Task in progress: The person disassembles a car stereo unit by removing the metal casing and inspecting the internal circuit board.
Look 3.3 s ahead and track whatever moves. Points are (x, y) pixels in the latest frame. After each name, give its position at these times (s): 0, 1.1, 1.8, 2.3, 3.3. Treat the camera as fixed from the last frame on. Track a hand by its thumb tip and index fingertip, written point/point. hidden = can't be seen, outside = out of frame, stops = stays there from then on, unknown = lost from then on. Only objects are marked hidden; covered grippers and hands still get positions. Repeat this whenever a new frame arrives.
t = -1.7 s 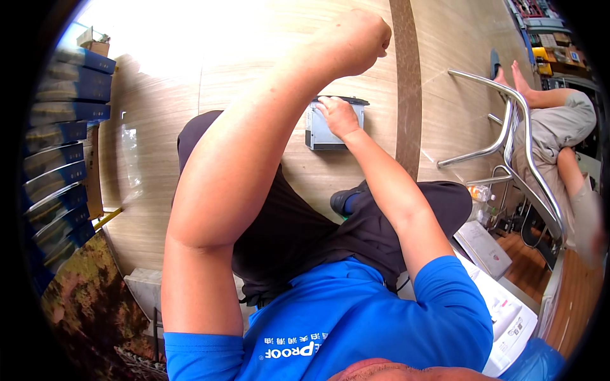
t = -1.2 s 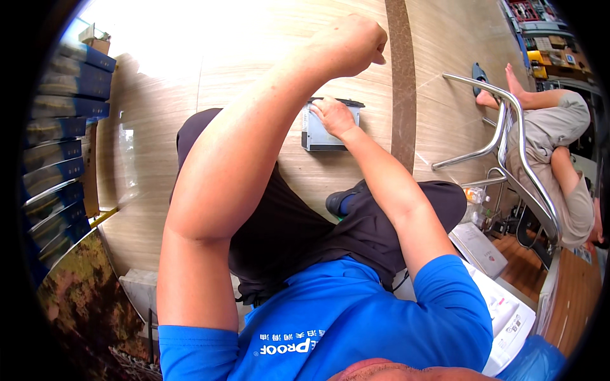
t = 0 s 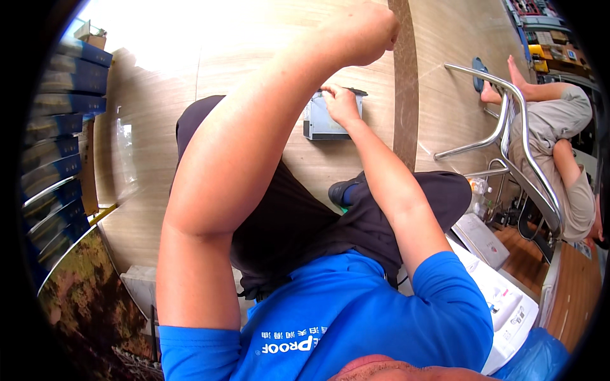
left hand: (385, 42)/(376, 41) (375, 39)/(385, 41) (376, 53)/(370, 51) (369, 51)/(368, 50) (355, 51)/(370, 53)

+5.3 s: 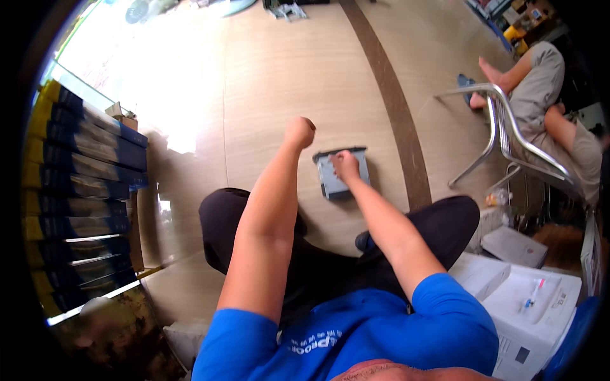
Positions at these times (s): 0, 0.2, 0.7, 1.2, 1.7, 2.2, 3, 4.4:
left hand: (311, 132)/(314, 131) (313, 160)/(315, 158) (324, 169)/(325, 160) (321, 169)/(324, 163) (323, 170)/(323, 165) (324, 168)/(325, 163) (328, 165)/(325, 163) (329, 164)/(324, 164)

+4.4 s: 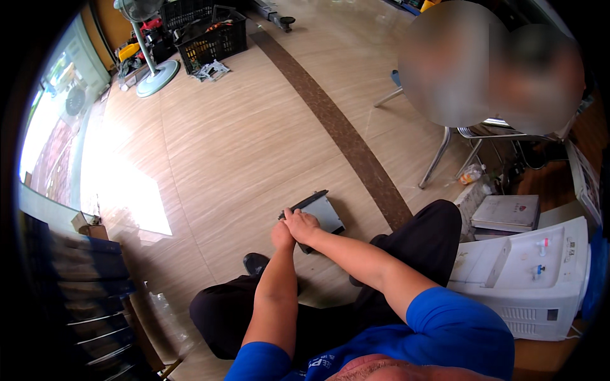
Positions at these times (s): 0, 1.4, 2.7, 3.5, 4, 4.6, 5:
right hand: (288, 220)/(290, 216) (291, 219)/(289, 212) (288, 222)/(285, 215) (288, 221)/(289, 216) (288, 224)/(284, 218) (292, 222)/(289, 216) (329, 231)/(331, 227)

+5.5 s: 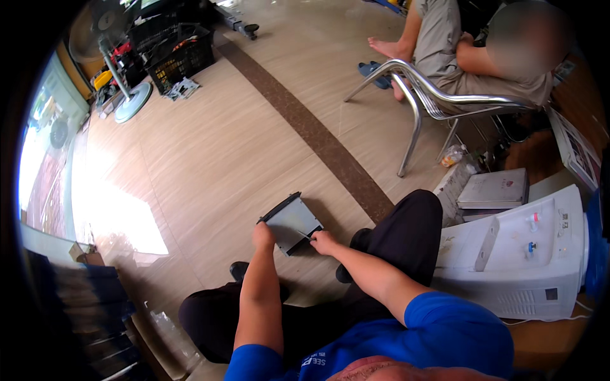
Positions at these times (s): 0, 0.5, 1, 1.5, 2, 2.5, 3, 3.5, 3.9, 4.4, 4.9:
silver car stereo unit: (292, 224) (291, 224) (293, 224) (286, 222) (289, 225) (291, 223) (288, 222) (280, 212) stops
small green-handled screwdriver: (307, 236) (313, 221) (317, 218) (309, 209) (300, 198) (303, 197) (311, 177) (312, 177) (313, 176) (314, 175) (300, 180)
left hand: (265, 227)/(265, 228) (264, 228)/(263, 225) (272, 241)/(271, 241) (276, 237)/(277, 239) (261, 219)/(259, 222) (260, 218)/(260, 220) (260, 223)/(262, 226) (245, 211)/(248, 212) (232, 192)/(234, 188) (252, 200)/(257, 201) (275, 204)/(279, 204)
right hand: (309, 242)/(312, 238) (315, 228)/(318, 224) (314, 223)/(316, 224) (307, 218)/(309, 220) (300, 205)/(304, 207) (300, 202)/(303, 200) (310, 186)/(316, 179) (298, 193)/(297, 181) (310, 168)/(309, 164) (320, 177)/(318, 173) (305, 179)/(301, 176)

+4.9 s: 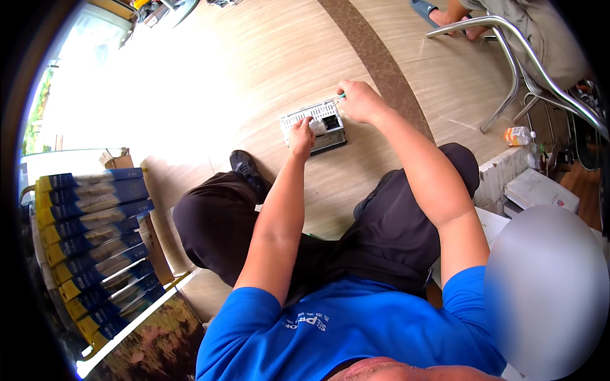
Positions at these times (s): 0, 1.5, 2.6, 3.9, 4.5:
small green-handled screwdriver: (336, 97) (331, 113) (334, 113) (335, 111) hidden
left hand: (308, 117)/(314, 118) (312, 132)/(319, 131) stops
right hand: (343, 97)/(340, 93) (334, 109)/(339, 104) (334, 113)/(337, 110) (331, 112)/(328, 103) (338, 110)/(334, 106)

